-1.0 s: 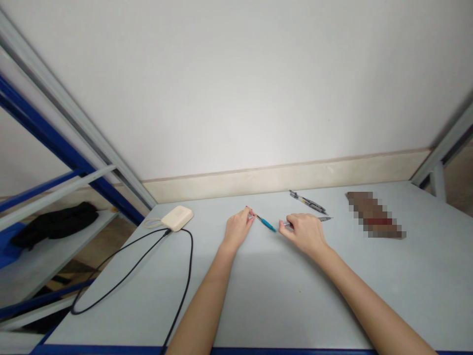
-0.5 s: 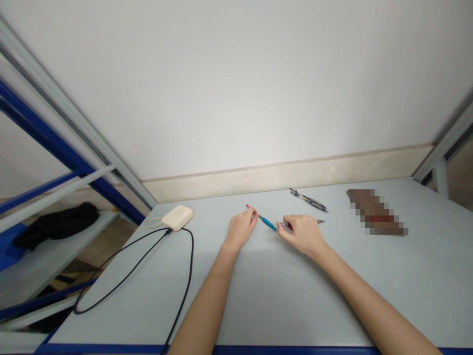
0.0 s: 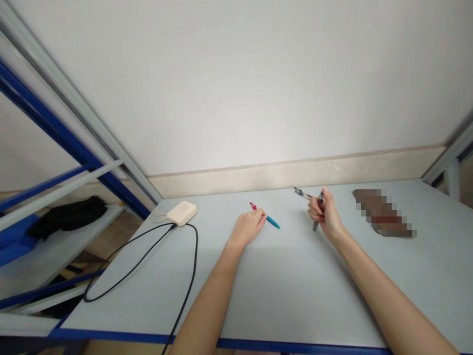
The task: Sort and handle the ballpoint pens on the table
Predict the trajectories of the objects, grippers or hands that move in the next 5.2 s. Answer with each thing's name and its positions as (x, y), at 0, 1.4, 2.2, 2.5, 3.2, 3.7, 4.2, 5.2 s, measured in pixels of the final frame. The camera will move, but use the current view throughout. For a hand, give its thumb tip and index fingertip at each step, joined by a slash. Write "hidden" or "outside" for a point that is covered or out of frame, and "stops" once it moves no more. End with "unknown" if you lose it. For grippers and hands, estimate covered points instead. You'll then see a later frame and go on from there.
blue and red ballpoint pen: (265, 216) (264, 216) (264, 215) (265, 217) (277, 219) (276, 218) (277, 220) (281, 215)
gray ballpoint pen: (319, 211) (285, 219) (279, 219) (276, 211) (304, 198) stops
left hand: (265, 216)/(263, 217) (259, 215)/(267, 212) (260, 216)/(266, 213) (261, 216)/(265, 215) (277, 223)/(275, 221) (272, 218)/(271, 223) (275, 221)/(272, 225) (264, 214)/(263, 221)
right hand: (322, 188)/(322, 212) (291, 221)/(293, 220) (289, 237)/(280, 226) (289, 222)/(281, 218) (285, 218)/(281, 226) (283, 220)/(278, 217) (291, 216)/(283, 214) (303, 212)/(298, 213)

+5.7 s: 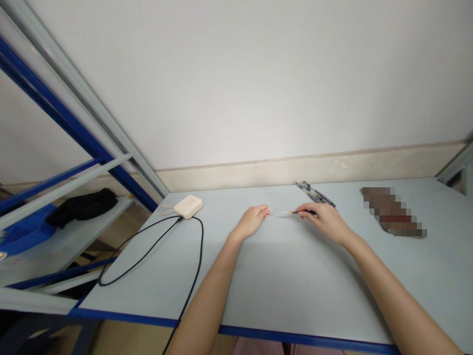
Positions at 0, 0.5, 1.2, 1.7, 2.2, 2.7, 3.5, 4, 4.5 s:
blue and red ballpoint pen: (282, 213) (285, 215) (285, 218) (287, 219) (286, 219) (284, 219) (285, 218) (291, 212) (320, 217)
left hand: (269, 210)/(265, 221) (274, 214)/(270, 224) (284, 217)/(283, 224) (282, 216)/(282, 226) (283, 218)/(282, 227) (283, 221)/(283, 223) (281, 217)/(283, 220) (285, 213)/(286, 211) (246, 191)/(257, 196)
right hand: (302, 213)/(295, 215) (303, 213)/(297, 215) (294, 217)/(287, 207) (293, 222)/(292, 214) (293, 220)/(292, 220) (294, 217)/(292, 220) (293, 216)/(291, 217) (290, 217)/(288, 210) (292, 213)/(300, 225)

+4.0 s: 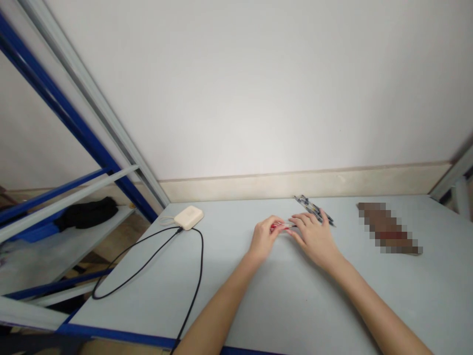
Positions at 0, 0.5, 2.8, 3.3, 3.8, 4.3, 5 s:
blue and red ballpoint pen: (290, 226) (319, 232) (308, 212) (308, 212) (308, 212) (308, 212) (304, 211)
left hand: (284, 226)/(285, 225) (247, 204)/(257, 209) unknown
right hand: (289, 230)/(287, 224) (290, 227)/(298, 238) (347, 212)/(333, 196) (444, 282)/(434, 248) (422, 254)/(415, 225) (345, 228)/(342, 224) (311, 217)/(312, 213)

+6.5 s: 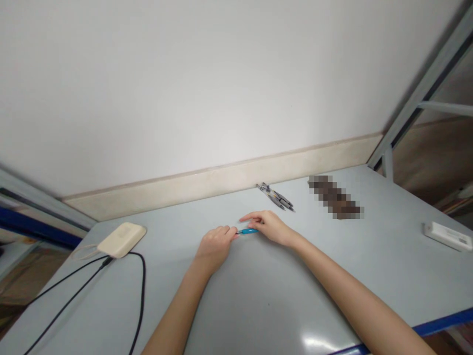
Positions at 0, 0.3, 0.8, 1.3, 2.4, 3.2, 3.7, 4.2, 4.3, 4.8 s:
blue and red ballpoint pen: (238, 233) (235, 234) (235, 233) (236, 235) (242, 224) (243, 238) (240, 234) (239, 232) stops
left hand: (235, 234)/(232, 237) (233, 234)/(232, 237) (232, 234)/(233, 236) (233, 235)/(234, 237) (230, 230)/(234, 235) (240, 240)/(243, 240) (237, 236)/(240, 236) (235, 235)/(239, 235) (235, 235)/(239, 236) (235, 231)/(237, 224)
right hand: (247, 225)/(240, 222) (245, 230)/(238, 224) (242, 237)/(237, 223) (242, 230)/(234, 230) (253, 222)/(248, 223) (247, 238)/(235, 219) (247, 232)/(247, 228) (246, 233)/(245, 226) (247, 230)/(245, 228) (244, 226)/(245, 233)

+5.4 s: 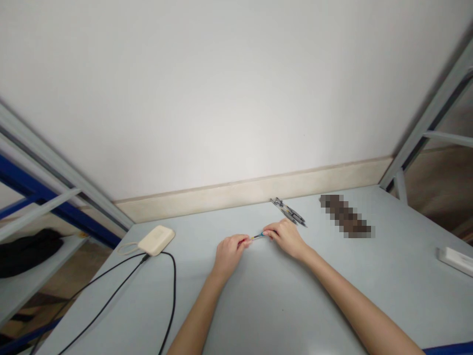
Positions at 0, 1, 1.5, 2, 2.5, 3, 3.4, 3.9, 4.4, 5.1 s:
blue and red ballpoint pen: (256, 238) (253, 230) (245, 224) (245, 227) (250, 232) (262, 247) (270, 250) (267, 255) (271, 253) (271, 252)
dark red smartphone: (347, 216) (347, 216) (345, 216) (341, 213) (384, 215) stops
left hand: (249, 239)/(251, 239) (249, 233)/(248, 233) (241, 229)/(241, 228) (243, 230)/(242, 229) (247, 233)/(247, 236) (226, 231)/(243, 227) (226, 230)/(241, 233) (229, 229)/(242, 239) stops
right hand: (264, 230)/(264, 237) (310, 200)/(304, 195) (343, 206)/(338, 205) (338, 219)/(353, 202) (341, 213)/(348, 196) (244, 252)/(246, 234) (248, 257)/(257, 256) (247, 264)/(256, 259) (250, 261)/(258, 262) (282, 220)/(284, 217)

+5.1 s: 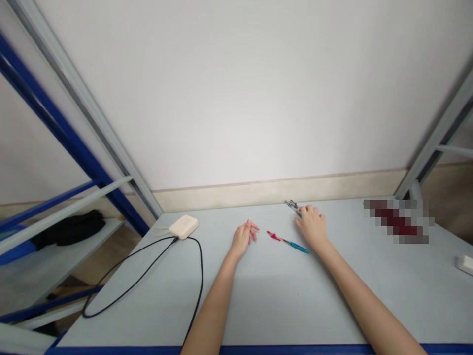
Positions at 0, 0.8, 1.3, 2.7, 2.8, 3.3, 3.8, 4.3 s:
gray ballpoint pen: (298, 212) (274, 220) (274, 232) (270, 235) stops
left hand: (249, 220)/(259, 231) (265, 227)/(268, 218) (271, 233)/(266, 231) (264, 232)/(263, 241) (263, 231)/(263, 241) (264, 231)/(263, 240) stops
right hand: (297, 218)/(298, 215) (288, 225)/(289, 226) (283, 228)/(291, 240) (281, 230)/(278, 233) (279, 232)/(277, 224) (282, 228)/(276, 225) (281, 236)/(277, 226) (281, 234)/(275, 230)

